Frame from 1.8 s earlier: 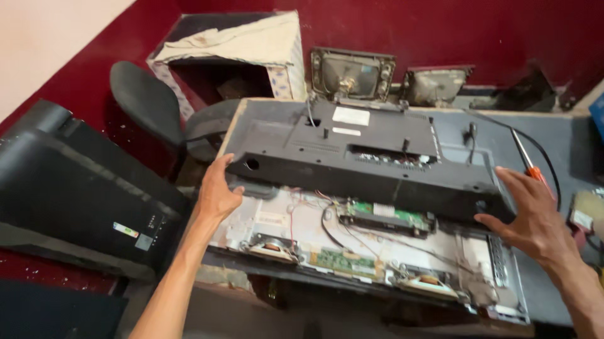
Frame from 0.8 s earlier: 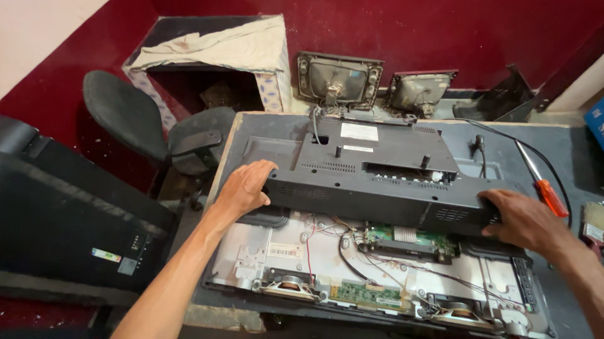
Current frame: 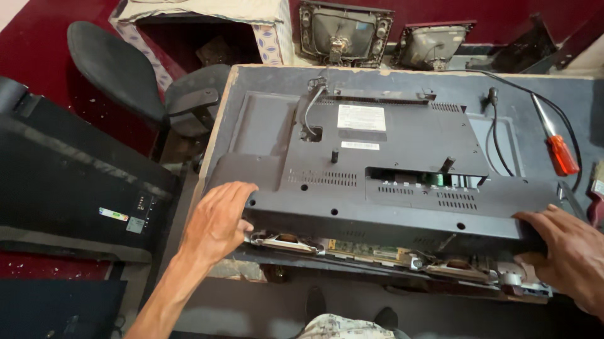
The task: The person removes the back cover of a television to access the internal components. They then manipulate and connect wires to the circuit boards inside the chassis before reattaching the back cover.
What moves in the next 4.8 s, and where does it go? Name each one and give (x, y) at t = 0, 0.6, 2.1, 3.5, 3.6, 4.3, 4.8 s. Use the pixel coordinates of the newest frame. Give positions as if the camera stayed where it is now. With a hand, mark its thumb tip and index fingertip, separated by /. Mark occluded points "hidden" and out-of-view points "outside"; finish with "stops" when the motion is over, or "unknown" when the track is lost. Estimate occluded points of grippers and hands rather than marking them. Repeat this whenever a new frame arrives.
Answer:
black plastic TV back cover: (377, 169) (378, 186) (375, 197) (415, 213) stops
left hand: (244, 224)/(252, 188) (242, 250)/(249, 215) (238, 261)/(241, 232) (487, 317)/(508, 284) (488, 316)/(509, 283) (482, 311)/(505, 281) (483, 311)/(506, 278)
right hand: (519, 260)/(522, 213) (514, 297)/(517, 248) (553, 322)/(570, 282) (549, 326)/(563, 325) stops

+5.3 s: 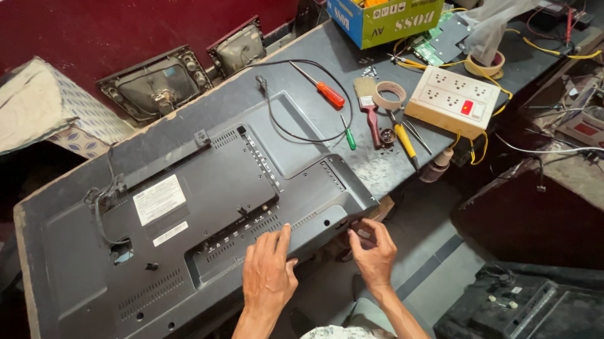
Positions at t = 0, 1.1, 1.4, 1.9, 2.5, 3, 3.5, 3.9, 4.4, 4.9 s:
black plastic TV back cover: (195, 224) (196, 225) (202, 223) (203, 222) (200, 223) (202, 223) (193, 221) (182, 224) (167, 233) (168, 231)
left hand: (294, 263)/(286, 226) (313, 250)/(293, 216) (338, 229)/(358, 193) (332, 232)/(355, 194) (334, 229)/(355, 192) (340, 233)/(354, 193) (260, 247)/(255, 210) outside/(68, 324) outside outside
right hand: (352, 230)/(361, 220) (373, 212)/(368, 192) (374, 211)/(371, 192) (350, 230)/(360, 221) (349, 230)/(358, 223) (352, 231)/(359, 222) (362, 229)/(374, 214) (329, 246)/(316, 200) (326, 232)/(309, 202) (336, 231)/(320, 199)

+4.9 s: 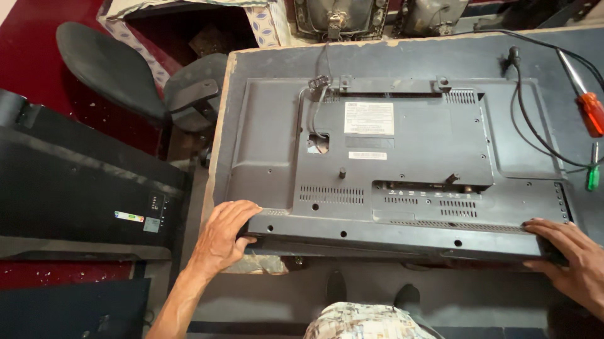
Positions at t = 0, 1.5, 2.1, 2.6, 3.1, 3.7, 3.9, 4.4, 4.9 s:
black plastic TV back cover: (389, 165) (370, 165) (366, 163) (354, 162) (354, 164) (356, 169) (360, 171) (358, 166) (367, 154)
left hand: (250, 240)/(257, 208) (247, 246)/(217, 212) (248, 244)/(217, 213) (248, 242)/(226, 213) (250, 242)/(237, 219) (247, 242)/(236, 222) (245, 242)/(237, 223) (246, 224)/(237, 197) (267, 205)/(246, 169)
right hand: (525, 265)/(529, 223) (327, 249)/(313, 188) (303, 248)/(273, 209) (305, 244)/(270, 205) (303, 246)/(267, 207) (304, 247)/(264, 208) (305, 248)/(265, 208) (301, 224)/(301, 160) (303, 203)/(310, 152)

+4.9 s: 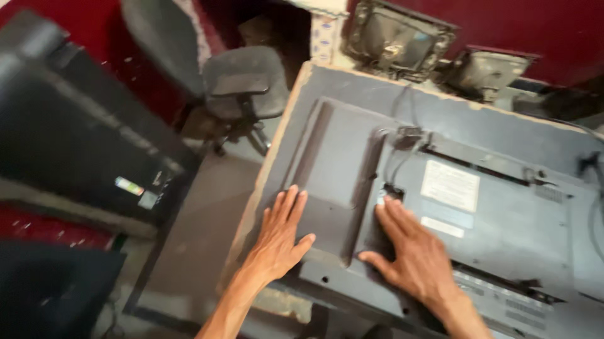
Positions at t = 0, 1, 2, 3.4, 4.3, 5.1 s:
black plastic TV back cover: (458, 234) (455, 236) (428, 235) (420, 240) (507, 268) (547, 300)
left hand: (313, 238)/(301, 192) (387, 234)/(367, 183) (303, 194)/(300, 189) (318, 225)/(308, 207) outside outside
right hand: (362, 254)/(384, 203) (534, 248)/(567, 213) (555, 306)/(582, 256) outside outside outside

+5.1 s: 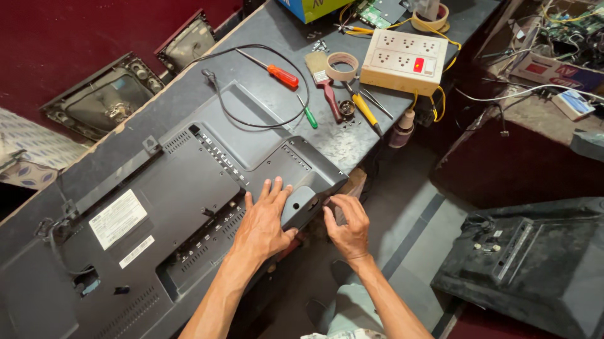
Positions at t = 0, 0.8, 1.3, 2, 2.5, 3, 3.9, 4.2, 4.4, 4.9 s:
black plastic TV back cover: (165, 237) (165, 237) (164, 240) (160, 238) (160, 251) (165, 257) (147, 266) (150, 263) (149, 263) (144, 263)
left hand: (293, 234)/(289, 185) (292, 233)/(284, 187) (291, 240)/(284, 187) (238, 302)/(212, 277) outside/(171, 322) outside/(176, 338) (209, 338)/(179, 317) (208, 336)/(179, 316) (206, 334)/(176, 315) (202, 333)/(177, 321)
right hand: (327, 208)/(333, 199) (338, 191)/(349, 175) (325, 169)/(331, 143) (304, 242)/(302, 204) (299, 237)/(281, 213) (313, 247)/(291, 230) (184, 295)/(178, 273) (189, 289)/(177, 273) (188, 284)/(177, 272) (178, 277)/(177, 273)

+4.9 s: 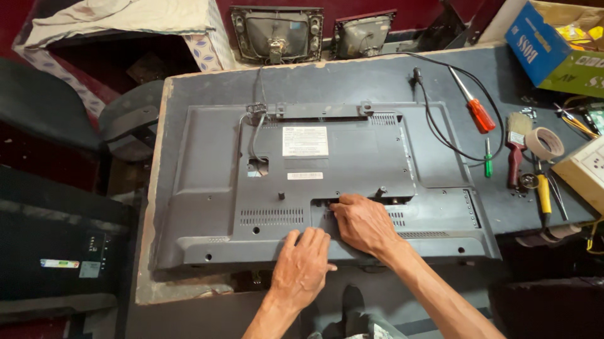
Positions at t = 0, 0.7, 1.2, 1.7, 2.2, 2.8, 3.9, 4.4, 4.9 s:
right hand: (339, 213)/(334, 208) (325, 221)/(320, 205) (328, 219)/(321, 202) (342, 219)/(331, 201) (338, 232)/(325, 207) (354, 215)/(342, 207) (337, 237)/(321, 209) (350, 217)/(333, 205) (347, 219)/(323, 202)

